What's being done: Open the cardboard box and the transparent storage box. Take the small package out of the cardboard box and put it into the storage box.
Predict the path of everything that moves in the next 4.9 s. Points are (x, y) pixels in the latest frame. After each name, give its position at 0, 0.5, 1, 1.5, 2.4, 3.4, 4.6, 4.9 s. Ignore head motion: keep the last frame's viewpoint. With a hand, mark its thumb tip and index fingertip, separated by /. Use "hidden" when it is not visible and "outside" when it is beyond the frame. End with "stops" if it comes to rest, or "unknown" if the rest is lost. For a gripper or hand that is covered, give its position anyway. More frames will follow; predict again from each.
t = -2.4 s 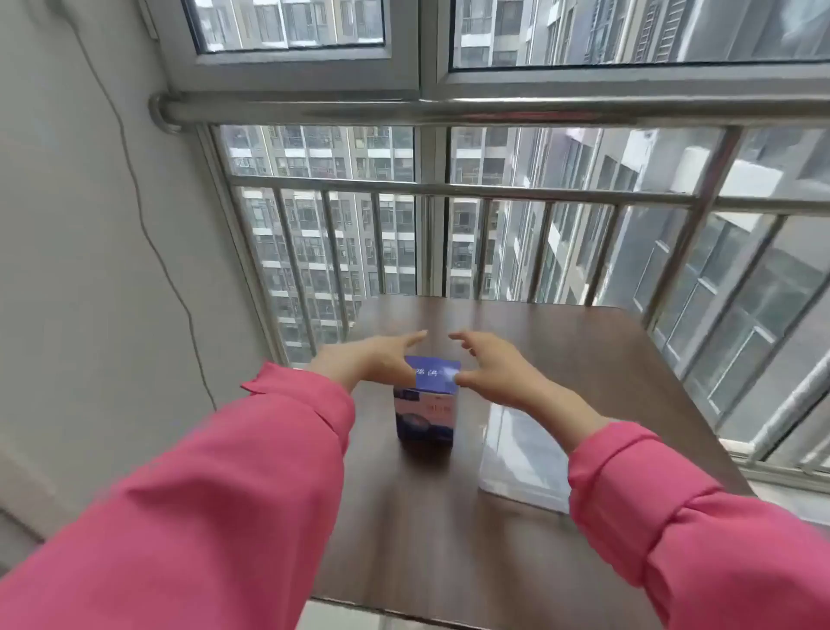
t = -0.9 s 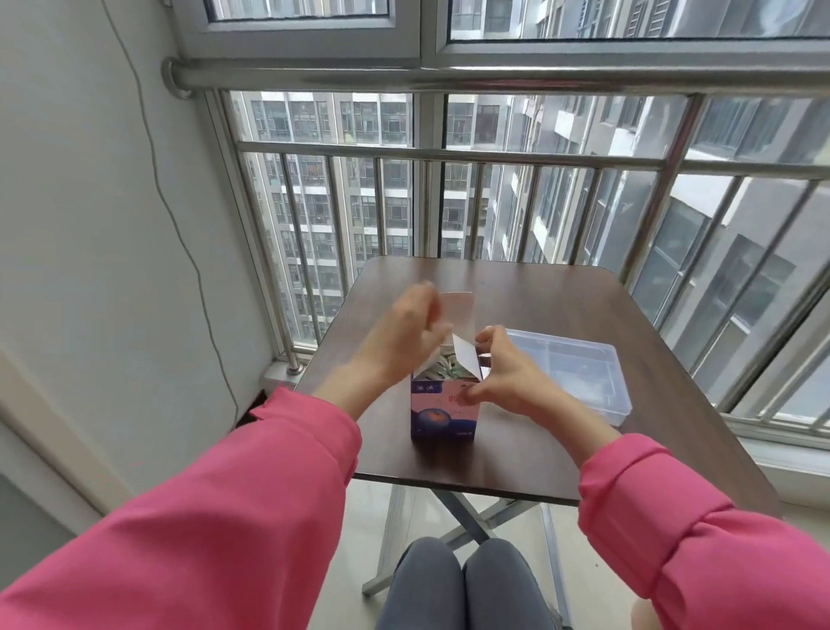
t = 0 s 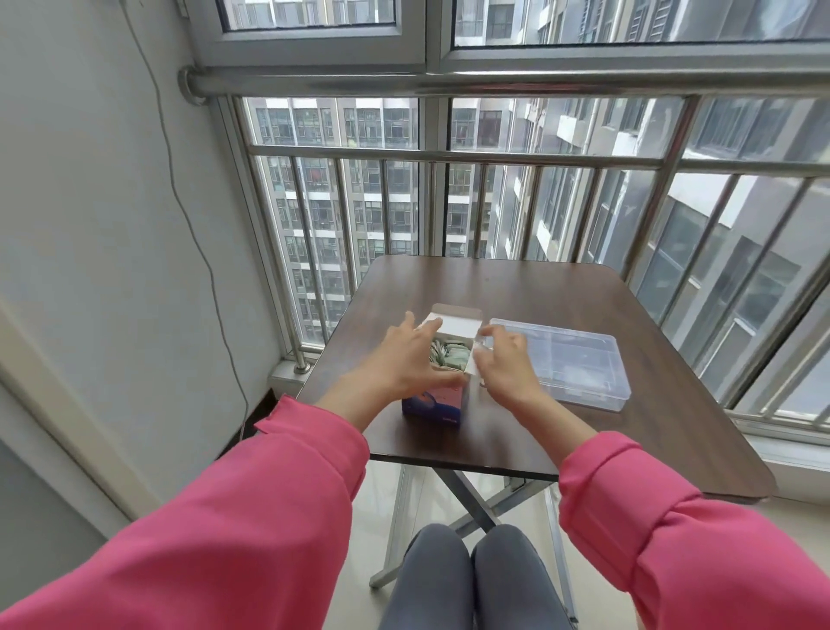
pink and blue cardboard box: (438, 381) (425, 364) (427, 354) (427, 354) (427, 354) (427, 354) (408, 370) (406, 370)
transparent plastic storage box: (558, 364) (558, 364) (552, 358) (552, 365) (570, 373) (569, 377) (550, 365) (550, 365)
left hand: (464, 372)/(440, 318) (435, 367)/(414, 304) (504, 363)/(512, 340) (511, 377)/(520, 374) (511, 317)/(536, 304) (567, 307)/(574, 294) (414, 374)/(420, 316) (413, 373)/(418, 316)
right hand: (483, 348)/(478, 332) (460, 356)/(455, 368) (577, 399)/(586, 357) (601, 393)/(594, 362) (609, 382)/(648, 337) (599, 360)/(581, 330) (431, 320)/(437, 318) (425, 317)/(423, 306)

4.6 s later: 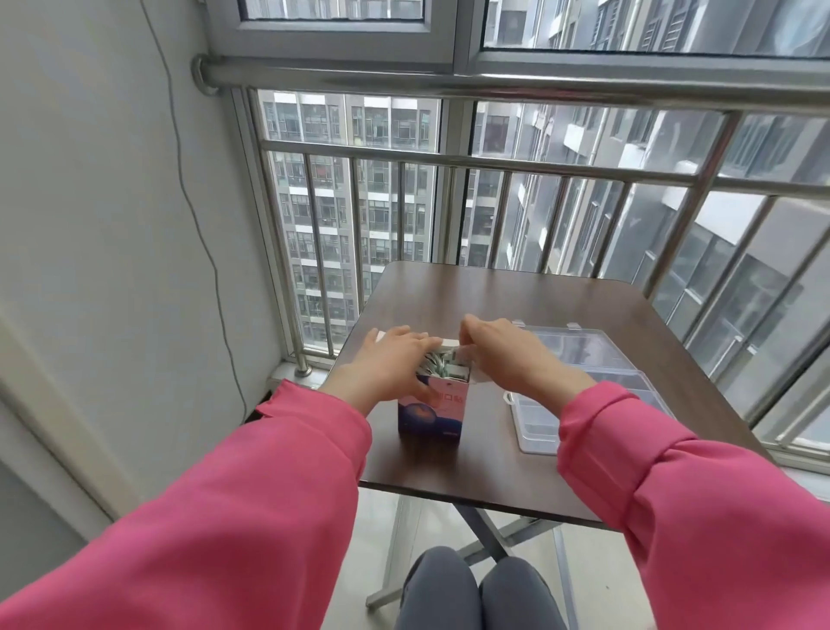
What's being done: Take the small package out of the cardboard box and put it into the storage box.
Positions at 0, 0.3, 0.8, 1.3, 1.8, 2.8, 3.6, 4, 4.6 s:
pink and blue cardboard box: (433, 396) (430, 396) (431, 394) (426, 379) stops
bunch of wrapped bandages: hidden (453, 344) (480, 318) (551, 320) (576, 358) (547, 382) (543, 367) (518, 371) (521, 372)
wrapped bandage: hidden hidden hidden hidden hidden hidden (569, 403) (552, 429) (543, 436)
left hand: (438, 399)/(445, 334) (436, 398)/(442, 335) (436, 395)/(440, 327) (548, 321)/(518, 284) (590, 380)/(591, 392) (575, 382)/(568, 384) (544, 378)/(549, 385) (517, 381)/(522, 378) (521, 380)/(524, 383)
right hand: (460, 342)/(465, 340) (454, 338)/(452, 326) (497, 304)/(490, 300) (539, 327)/(540, 322) (575, 368)/(582, 356) (568, 399)/(576, 373) (578, 400)/(595, 399) (560, 426)/(566, 423) (558, 422)/(552, 413)

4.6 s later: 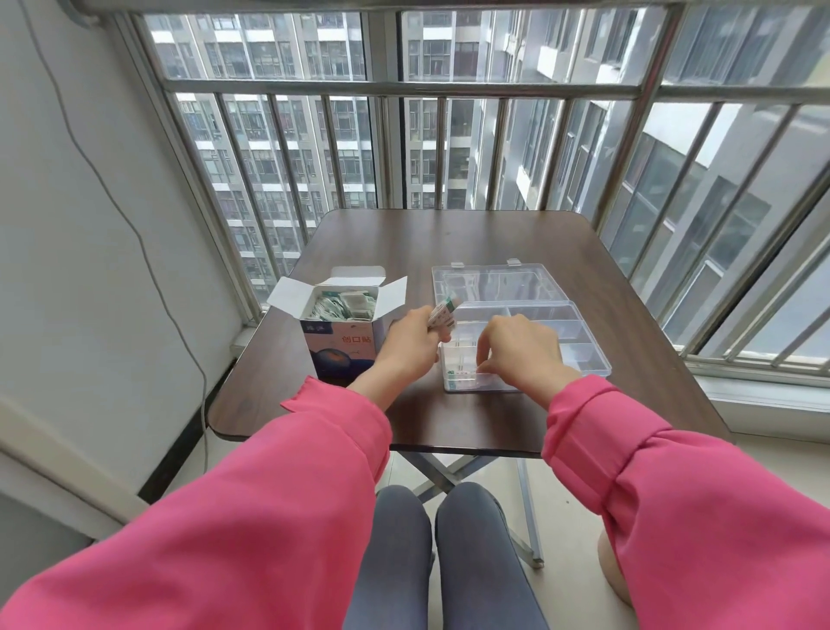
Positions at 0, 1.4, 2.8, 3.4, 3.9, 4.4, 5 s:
bunch of wrapped bandages: (442, 313) (445, 327) (455, 322) (460, 322) (460, 324) (454, 313) (475, 304)
wrapped bandage: hidden hidden (475, 362) (477, 373) (476, 377) stops
left hand: (442, 321)/(447, 325) (455, 318)/(459, 320) (451, 332)/(456, 327) (453, 330)/(460, 328) (452, 332)/(461, 327) (462, 320)/(466, 319) (484, 307)/(491, 320)
right hand: (481, 360)/(476, 352) (469, 327)/(477, 322) (499, 352)/(497, 336) (506, 346)/(497, 329) (500, 354)/(489, 353) (492, 348)/(488, 352) (515, 307)/(513, 308)

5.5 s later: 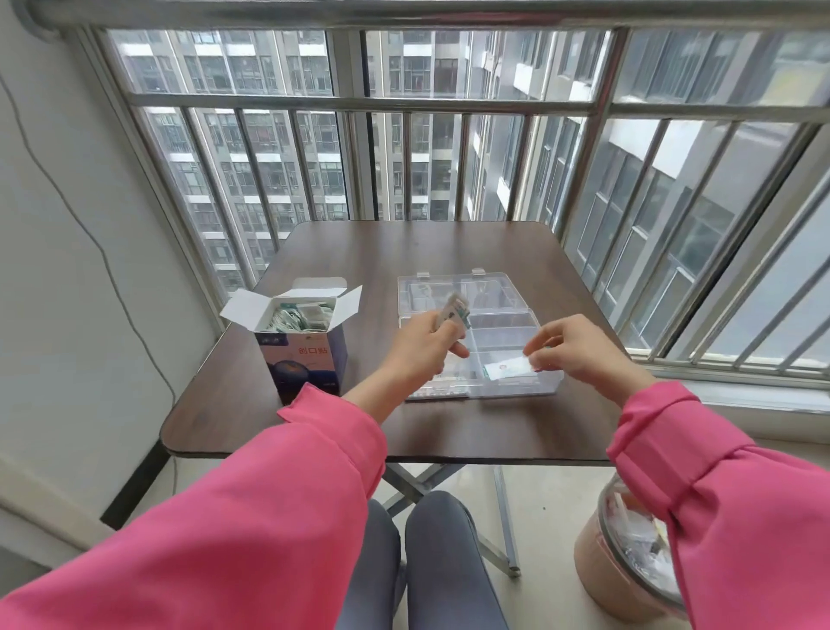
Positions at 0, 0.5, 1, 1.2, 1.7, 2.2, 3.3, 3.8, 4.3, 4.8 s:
bunch of wrapped bandages: (454, 313) (463, 319) (464, 318) (462, 323) (455, 318) (463, 327) (455, 325) (430, 323) (402, 315) (400, 318)
wrapped bandage: (511, 368) (512, 383) (503, 384) (510, 384) hidden hidden hidden hidden hidden hidden
wrapped bandage: hidden hidden hidden hidden (518, 364) (512, 382) (506, 384) (506, 384) hidden hidden
left hand: (455, 328)/(461, 334) (467, 326)/(471, 329) (468, 332)/(478, 326) (474, 337)/(477, 334) (458, 325)/(452, 333) (464, 336)/(461, 345) (477, 334)/(474, 339) (440, 323)/(451, 333) (404, 323)/(397, 338) (413, 335)/(395, 334)
right hand: (535, 366)/(526, 359) (527, 371)/(517, 366) (502, 361)/(521, 379) (510, 337)/(496, 344) (538, 348)/(535, 347) (533, 363)/(520, 360) (497, 318)/(486, 344) (449, 332)/(460, 341) (453, 335)/(466, 329) (457, 345)/(465, 347)

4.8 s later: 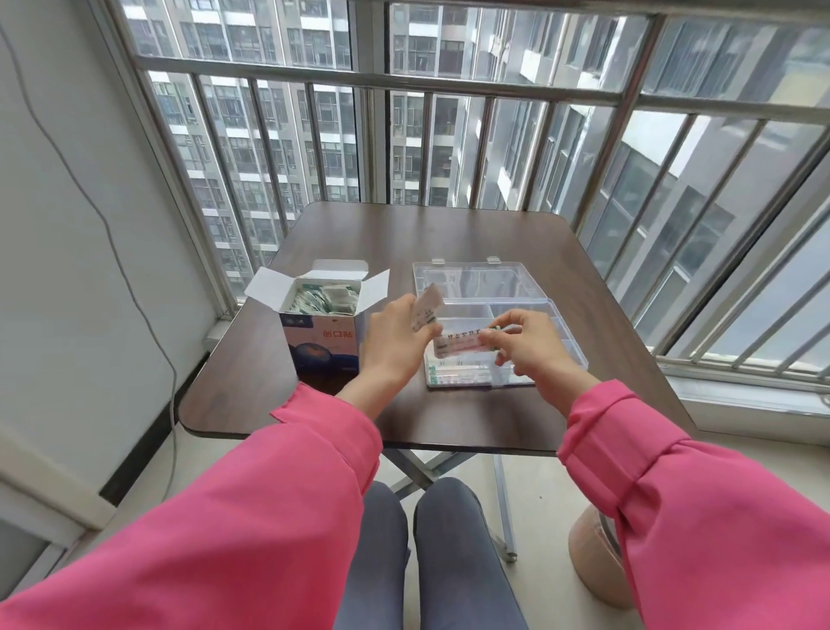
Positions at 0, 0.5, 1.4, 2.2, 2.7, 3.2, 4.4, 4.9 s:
bunch of wrapped bandages: (427, 304) (438, 320) (439, 316) (438, 315) (449, 321) (450, 311) (425, 305) (424, 311)
wrapped bandage: (464, 342) (459, 366) (459, 372) hidden hidden hidden hidden hidden
wrapped bandage: hidden hidden hidden hidden hidden (461, 328) (463, 326) (456, 356)
left hand: (439, 322)/(421, 321) (432, 338)/(436, 338) (455, 329)/(450, 328) (431, 309)/(437, 333) (452, 321)/(454, 335) (459, 320)/(472, 324) (426, 307)/(434, 317) (427, 317)/(421, 323)
right hand: (482, 334)/(492, 336) (468, 354)/(472, 349) (474, 318)/(471, 327) (471, 353)/(476, 351) (471, 354)/(468, 352) (484, 304)/(475, 322) (488, 302)/(487, 318) (474, 355)/(469, 345)

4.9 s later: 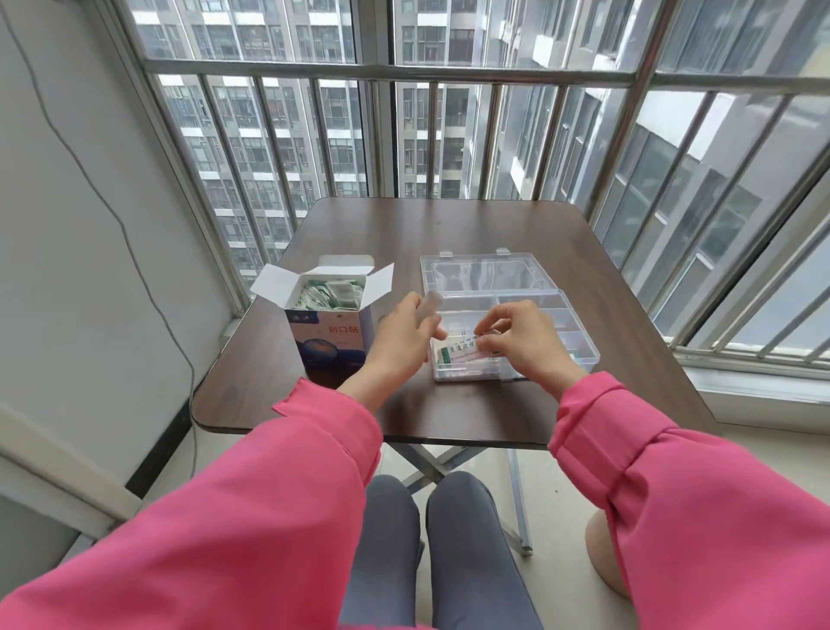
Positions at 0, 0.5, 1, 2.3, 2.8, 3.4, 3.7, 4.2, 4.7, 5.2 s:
pink and blue cardboard box: (329, 322) (329, 322) (329, 322) (329, 322) (329, 322) (332, 327) (333, 328) (329, 327) (313, 308) (313, 308)
bunch of wrapped bandages: (429, 305) (432, 305) (437, 310) (472, 361) (468, 365) hidden hidden hidden hidden hidden
small stack of wrapped bandages: hidden hidden hidden hidden hidden hidden (349, 291) (353, 272) (389, 253) (450, 295)
left hand: (433, 311)/(427, 317) (426, 311)/(440, 313) (438, 312)/(427, 313) (443, 345)/(461, 347) (441, 320)/(460, 313) (327, 333)/(317, 257) (316, 331)/(326, 270) (312, 323)/(325, 266) (382, 256)/(383, 236) (439, 296)/(452, 314)
right hand: (481, 348)/(476, 339) (474, 350)/(465, 349) (473, 342)/(472, 348) (491, 346)/(486, 344) (480, 318)/(484, 325) (349, 279)/(346, 270) (343, 272)/(344, 275) (361, 258)/(360, 264) (392, 243)/(393, 242) (458, 288)/(456, 298)

